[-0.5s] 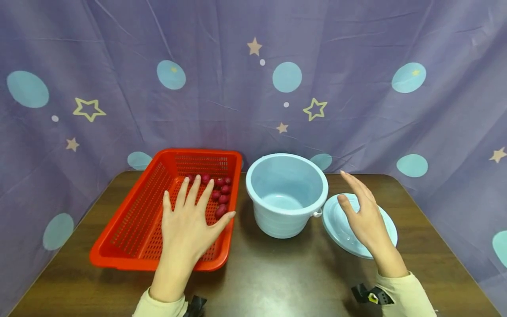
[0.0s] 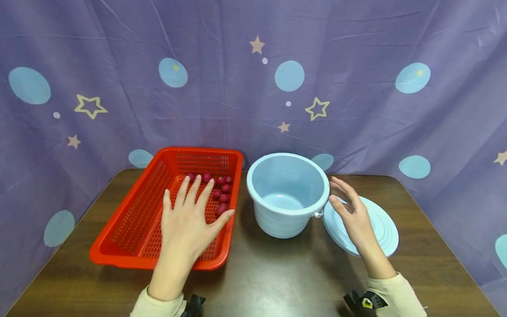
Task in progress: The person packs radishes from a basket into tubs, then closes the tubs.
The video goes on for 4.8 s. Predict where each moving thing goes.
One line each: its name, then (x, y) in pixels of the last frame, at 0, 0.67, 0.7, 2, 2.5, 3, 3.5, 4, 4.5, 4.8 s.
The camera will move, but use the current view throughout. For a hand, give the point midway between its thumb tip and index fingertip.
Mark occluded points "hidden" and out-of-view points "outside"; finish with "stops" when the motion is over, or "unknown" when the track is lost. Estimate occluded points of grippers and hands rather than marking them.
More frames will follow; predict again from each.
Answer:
red radish: (222, 210) (222, 210) (222, 210) (222, 210) (222, 210) (224, 207) (223, 206) (222, 198) (222, 184) (227, 180)
left hand: (217, 195) (217, 198) (216, 198) (223, 182) (216, 202) (218, 210) (217, 209) (216, 200) (218, 187) (223, 182)
right hand: (326, 186) (317, 191) stops

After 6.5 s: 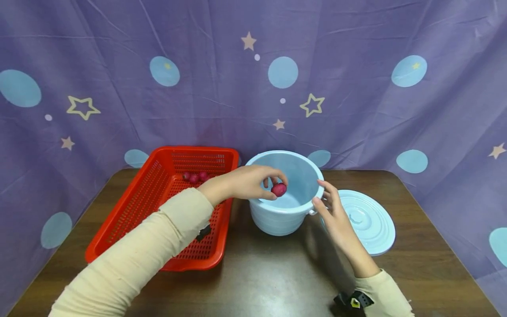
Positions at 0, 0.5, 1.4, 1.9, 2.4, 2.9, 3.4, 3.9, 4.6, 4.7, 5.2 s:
red radish: (279, 188) (278, 201) (289, 203) stops
red radish: (213, 194) (213, 194) (213, 194) (213, 194) (213, 194) (212, 193) (214, 183) (224, 176) (251, 177) (254, 180) (258, 186)
left hand: (276, 193) (274, 198) (226, 169) (214, 178) (209, 190) (209, 193) (210, 184) (220, 176) (246, 179) (250, 181) (254, 186)

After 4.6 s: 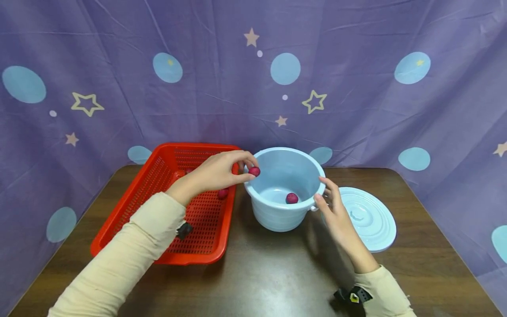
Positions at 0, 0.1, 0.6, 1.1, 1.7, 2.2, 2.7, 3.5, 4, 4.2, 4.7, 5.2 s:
red radish: (254, 171) (257, 174) (261, 180) hidden hidden hidden hidden hidden hidden hidden hidden hidden
red radish: (223, 193) (223, 193) (223, 193) (223, 193) (223, 193) (223, 193) (223, 192) (222, 190) (212, 173) (213, 171) (234, 170) (257, 177)
left hand: (249, 174) (252, 176) (256, 182) (243, 170) (222, 177) (218, 185) (219, 191) (216, 191) (207, 175) (208, 171) (229, 172) (251, 179)

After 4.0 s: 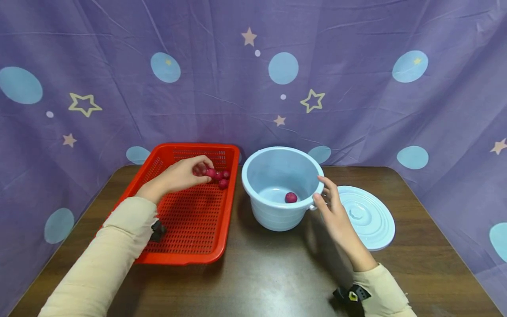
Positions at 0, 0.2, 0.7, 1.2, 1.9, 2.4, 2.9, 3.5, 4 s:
red radish: (211, 173) (211, 171) (233, 170) (256, 176) (275, 185) (287, 190) stops
left hand: (206, 175) (207, 171) (227, 172) (250, 179) (250, 178) (229, 170) (217, 172) (214, 174) (215, 175)

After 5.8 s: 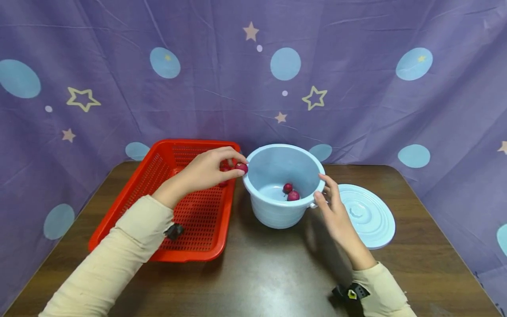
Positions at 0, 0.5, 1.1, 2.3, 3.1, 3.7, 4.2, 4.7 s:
red radish: (242, 168) (258, 176) hidden hidden hidden hidden hidden hidden
red radish: (223, 180) (223, 180) (223, 180) (223, 180) (223, 180) (223, 172) (222, 170) (234, 160)
left hand: (239, 169) (256, 178) (256, 177) (222, 169) (221, 182) (219, 174) (218, 171) (230, 163)

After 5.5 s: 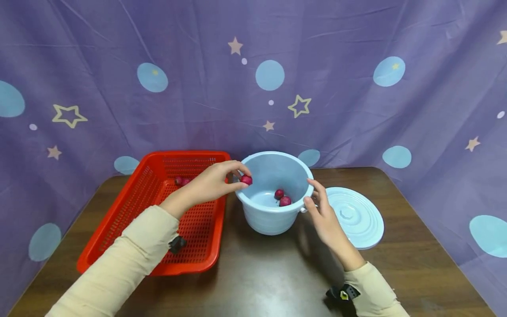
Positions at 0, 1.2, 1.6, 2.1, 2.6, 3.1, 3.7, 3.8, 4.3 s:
left hand: (243, 183) (237, 183) (222, 174) (209, 176) (201, 174) (197, 181) (199, 186) stops

